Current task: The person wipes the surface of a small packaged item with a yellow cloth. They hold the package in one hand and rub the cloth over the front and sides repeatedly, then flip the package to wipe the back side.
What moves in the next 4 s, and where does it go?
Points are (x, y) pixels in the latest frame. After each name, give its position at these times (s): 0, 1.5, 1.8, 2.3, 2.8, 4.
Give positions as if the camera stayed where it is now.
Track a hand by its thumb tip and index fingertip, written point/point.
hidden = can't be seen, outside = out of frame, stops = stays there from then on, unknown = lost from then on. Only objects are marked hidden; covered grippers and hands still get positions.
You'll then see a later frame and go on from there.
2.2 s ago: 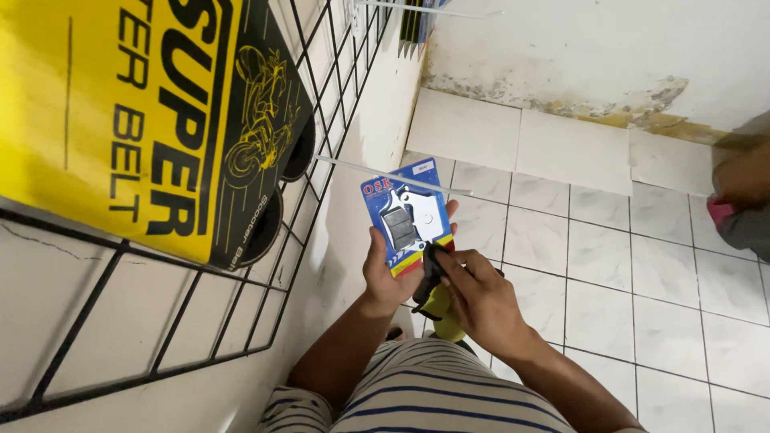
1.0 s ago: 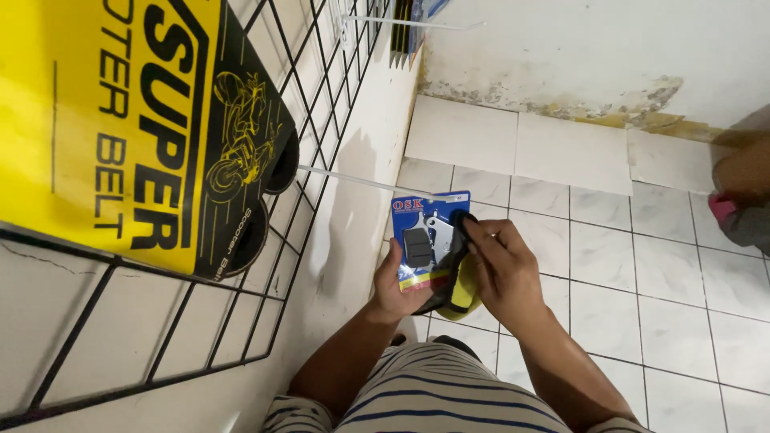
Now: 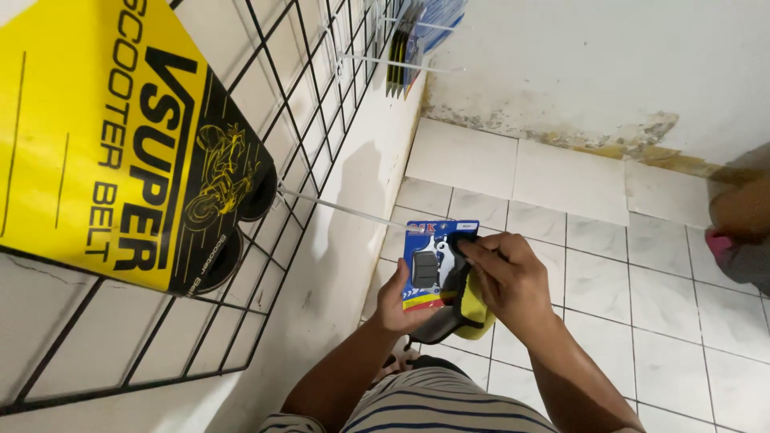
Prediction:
blue brake pad package: (438, 265) (402, 260) (395, 262) (407, 255) (437, 263) (449, 282)
yellow and gray cloth: (466, 301) (425, 291) (417, 286) (429, 293) (478, 302) (496, 299)
left hand: (402, 256)/(442, 248) (376, 251)/(408, 230) (376, 250)/(405, 227) (370, 248)/(401, 227) (392, 253)/(436, 238) (431, 288)/(455, 272)
right hand: (471, 255)/(459, 245) (413, 235)/(394, 232) (412, 233)/(396, 232) (439, 240)/(420, 236) (486, 241)/(467, 235) (489, 240)/(474, 238)

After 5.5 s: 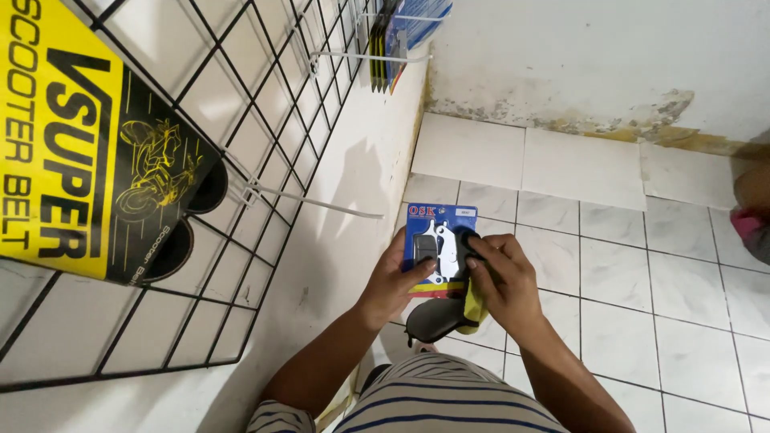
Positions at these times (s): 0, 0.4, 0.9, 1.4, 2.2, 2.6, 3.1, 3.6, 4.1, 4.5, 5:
blue brake pad package: (439, 249) (438, 255) (426, 250) (428, 252) (424, 251) (425, 249) (425, 251) (425, 252) (417, 245) (422, 255) (425, 260)
yellow and gray cloth: (457, 304) (464, 302) (457, 316) (453, 313) (449, 311) (439, 310) (437, 315) (436, 316) (433, 318) (478, 285) (449, 298)
left hand: (433, 266)/(428, 229) (430, 271)/(414, 221) (418, 267)/(392, 215) (424, 275)/(395, 223) (421, 275)/(389, 223) (426, 278)/(396, 228) (425, 278)/(399, 230) (425, 277)/(411, 238) (410, 264)/(382, 218) (422, 273)/(392, 219) (433, 285)/(407, 229)
right hand: (470, 263)/(468, 240) (467, 262)/(455, 252) (461, 278)/(448, 267) (455, 279)/(445, 263) (454, 280)/(445, 264) (442, 285)/(431, 264) (431, 288)/(432, 256) (437, 291)/(431, 259) (438, 295)/(425, 276) (510, 241)/(507, 220) (444, 261)/(427, 253)

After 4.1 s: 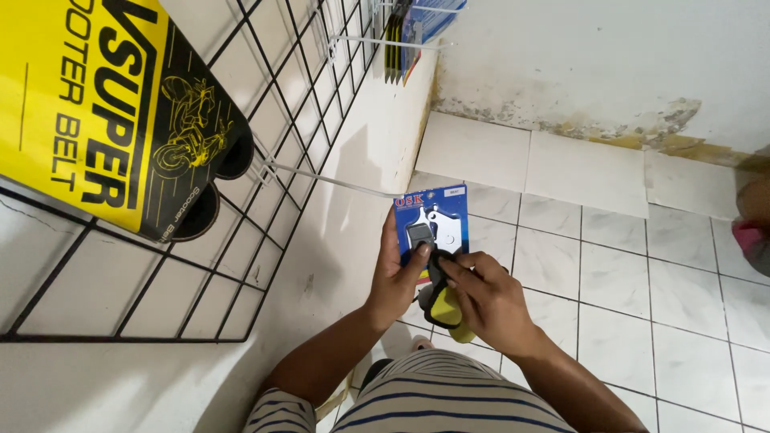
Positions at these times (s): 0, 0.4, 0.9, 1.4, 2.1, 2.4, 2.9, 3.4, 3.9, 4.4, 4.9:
blue brake pad package: (432, 231) (436, 241) (440, 246) (440, 254) (444, 259) (445, 251) (437, 243) (421, 231) (406, 224) (466, 232) (459, 252)
yellow and gray cloth: (446, 303) (492, 273) (463, 283) (469, 292) (472, 281) (483, 297) (459, 300) (447, 303) (439, 301) (487, 290) (518, 285)
left hand: (425, 250)/(398, 203) (436, 259)/(408, 205) (446, 271)/(423, 215) (446, 276)/(440, 223) (454, 285)/(443, 225) (447, 272)/(425, 214) (438, 264)/(410, 207) (425, 252)/(391, 201) (423, 246)/(390, 211) (433, 254)/(441, 232) (430, 236)/(450, 241)
right hand: (452, 280)/(440, 261) (526, 230)/(523, 208) (460, 246)/(443, 238) (453, 248)/(438, 245) (473, 224)/(458, 218) (489, 227)/(472, 220) (482, 259)/(472, 236) (460, 282)/(457, 260) (464, 268)/(455, 244) (526, 225)/(518, 226) (515, 231)/(511, 224)

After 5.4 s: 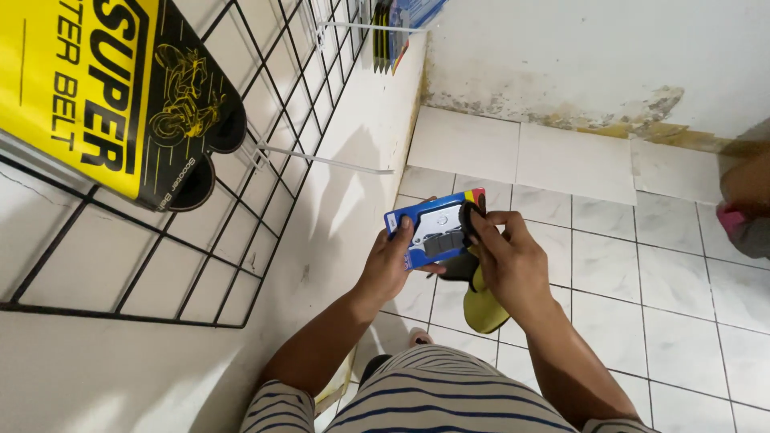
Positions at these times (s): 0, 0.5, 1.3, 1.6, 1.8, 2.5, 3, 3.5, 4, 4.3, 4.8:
blue brake pad package: (437, 230) (430, 229) (427, 229) (434, 237) (429, 233) (434, 232) (420, 217) (433, 240) (417, 219) (422, 223) (424, 229)
yellow and gray cloth: (481, 286) (474, 286) (477, 289) (474, 282) (467, 262) (469, 266) (457, 270) (468, 262) (482, 274) (457, 272) (452, 279)
left hand: (407, 211)/(435, 215) (400, 216)/(429, 219) (396, 221)/(420, 227) (410, 225)/(431, 244) (414, 222)/(433, 245) (416, 220)/(433, 243) (391, 222)/(410, 199) (412, 235)/(433, 216) (383, 221)/(408, 213) (390, 223)/(419, 217) (397, 224)/(425, 224)
right hand: (476, 235)/(469, 213) (485, 234)/(474, 216) (476, 243)/(466, 230) (475, 225)/(460, 212) (475, 217)/(465, 200) (472, 218)/(458, 202) (470, 240)/(463, 217) (478, 217)/(467, 196) (490, 239)/(484, 220) (458, 247)/(453, 222) (460, 229)/(454, 202)

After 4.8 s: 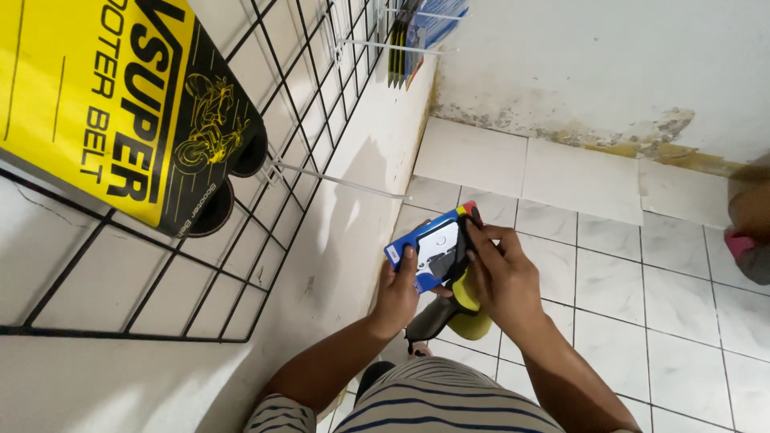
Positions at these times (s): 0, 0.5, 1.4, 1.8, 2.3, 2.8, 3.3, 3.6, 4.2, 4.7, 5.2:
yellow and gray cloth: (462, 301) (472, 297) (475, 304) (475, 308) (466, 310) (466, 303) (473, 299) (473, 303) (469, 279) (460, 302) (462, 281)
left hand: (408, 242)/(436, 243) (406, 240)/(433, 237) (408, 247)/(437, 242) (411, 249)/(441, 246) (410, 252)/(435, 248) (405, 252)/(430, 248) (405, 252)/(428, 245) (405, 251)/(432, 245) (411, 256)/(437, 258) (392, 248)/(417, 225) (394, 252)/(414, 234)
right hand: (472, 250)/(466, 223) (468, 259)/(460, 243) (472, 264)/(465, 251) (468, 269)/(460, 259) (466, 270)/(455, 259) (475, 255)/(466, 237) (470, 260)/(461, 246) (470, 261)/(457, 252) (466, 260)/(465, 218) (468, 259)/(464, 222) (470, 260)/(463, 229)

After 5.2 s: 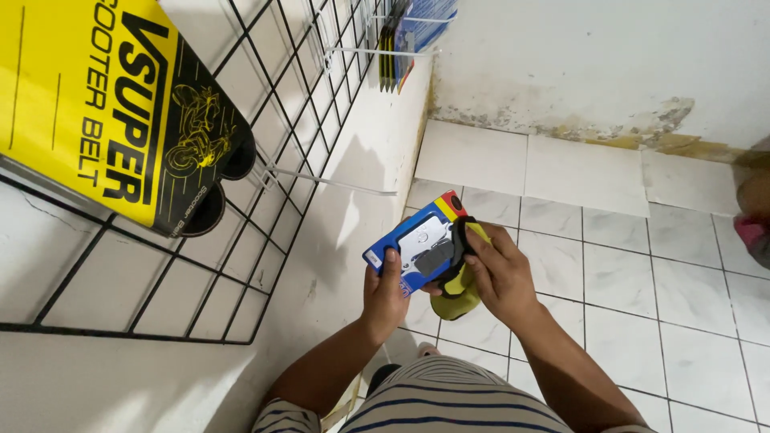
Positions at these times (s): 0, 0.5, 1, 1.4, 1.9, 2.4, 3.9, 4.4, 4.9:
blue brake pad package: (417, 244) (423, 247) (418, 245) (446, 251) (450, 265) (447, 259) (444, 265) (441, 270) (436, 272)
yellow and gray cloth: (461, 277) (463, 298) (460, 273) (476, 291) (487, 271) (478, 284) (469, 295) (474, 293) (460, 271)
left hand: (393, 249)/(412, 232) (395, 239)/(423, 238) (389, 250)/(409, 239) (438, 275)/(432, 229) (443, 277)/(439, 233) (440, 271)/(432, 225) (442, 282)/(431, 233) (439, 284)/(432, 235) (436, 284)/(440, 232)
right hand: (468, 256)/(460, 226) (468, 249)/(457, 217) (471, 256)/(464, 228) (483, 235)/(483, 215) (485, 233)/(477, 222) (472, 244)/(459, 232) (471, 251)/(453, 241) (473, 254)/(454, 243) (449, 242)/(436, 221)

